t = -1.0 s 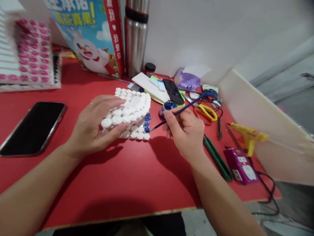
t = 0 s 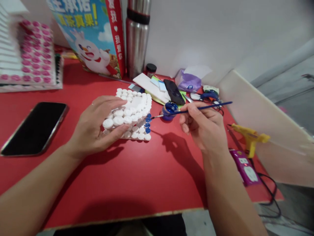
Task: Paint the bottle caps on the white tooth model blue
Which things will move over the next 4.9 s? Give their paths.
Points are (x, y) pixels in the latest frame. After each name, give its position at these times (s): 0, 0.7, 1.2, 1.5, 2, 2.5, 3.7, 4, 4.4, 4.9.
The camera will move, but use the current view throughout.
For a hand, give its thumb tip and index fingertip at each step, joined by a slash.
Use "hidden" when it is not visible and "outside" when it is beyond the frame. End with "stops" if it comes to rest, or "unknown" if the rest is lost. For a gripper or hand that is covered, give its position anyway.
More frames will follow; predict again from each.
thin blue paintbrush: (190, 110) (186, 113) (182, 116) (181, 115) (182, 115) (188, 112) (188, 112) (181, 115) (177, 115) (178, 114)
right hand: (187, 104)/(183, 110) (177, 108)/(178, 118) (169, 113)/(170, 122) (169, 113)/(170, 121) (174, 110)/(176, 119) (177, 107)/(177, 116) (177, 107)/(177, 116) (169, 111)/(169, 119) (167, 113)/(167, 120) (167, 110)/(167, 117)

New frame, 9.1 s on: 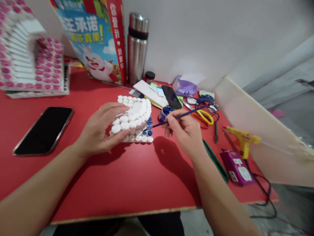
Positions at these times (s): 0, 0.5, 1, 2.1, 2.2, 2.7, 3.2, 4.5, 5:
thin blue paintbrush: (177, 117) (177, 118) (176, 118) (177, 119) (173, 120) (174, 119) (171, 125) (169, 117) (171, 117)
right hand: (167, 115)/(168, 120) (168, 117)/(167, 123) (167, 117)/(166, 123) (166, 118)/(166, 125) (166, 118)/(166, 124) (165, 118)/(164, 123) (160, 125)/(158, 130) (161, 113)/(164, 120) (162, 114)/(163, 121)

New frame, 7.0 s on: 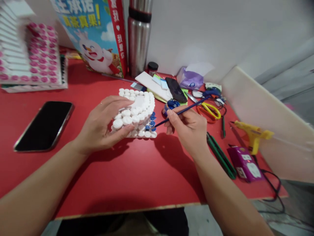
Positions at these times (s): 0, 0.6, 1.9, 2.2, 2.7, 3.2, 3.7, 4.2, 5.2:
thin blue paintbrush: (178, 113) (183, 112) (185, 112) (185, 112) (184, 113) (188, 110) (184, 115) (181, 116) (187, 112)
right hand: (168, 109)/(170, 118) (172, 108)/(174, 118) (171, 110)/(173, 118) (170, 110)/(170, 117) (169, 111)/(170, 118) (175, 108)/(174, 116) (171, 114)/(170, 120) (168, 116)/(166, 122) (171, 113)/(170, 120)

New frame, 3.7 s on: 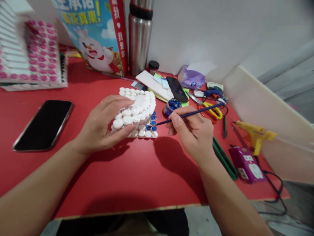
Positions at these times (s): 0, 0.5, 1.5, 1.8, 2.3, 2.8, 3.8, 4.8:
thin blue paintbrush: (185, 115) (182, 116) (189, 112) (186, 113) (227, 98) (203, 100) (189, 109) (182, 110)
right hand: (173, 114)/(171, 120) (169, 116)/(167, 122) (173, 113)/(171, 120) (171, 113)/(170, 118) (214, 92)/(209, 100) (193, 98)/(191, 103) (180, 103)/(180, 112) (174, 106)/(174, 114)

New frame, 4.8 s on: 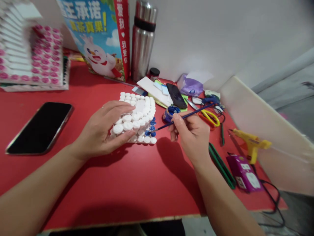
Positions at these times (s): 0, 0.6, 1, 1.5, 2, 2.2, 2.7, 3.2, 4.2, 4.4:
thin blue paintbrush: (182, 118) (182, 117) (186, 117) (186, 118) (192, 118) (192, 118) (193, 116) (175, 122) (175, 120) (171, 122)
right hand: (174, 113)/(173, 121) (173, 114)/(172, 121) (175, 113)/(174, 120) (173, 114)/(173, 122) (180, 113)/(179, 122) (182, 114)/(181, 121) (184, 112)/(182, 119) (165, 120)/(164, 127) (163, 118)/(162, 125) (161, 119)/(160, 127)

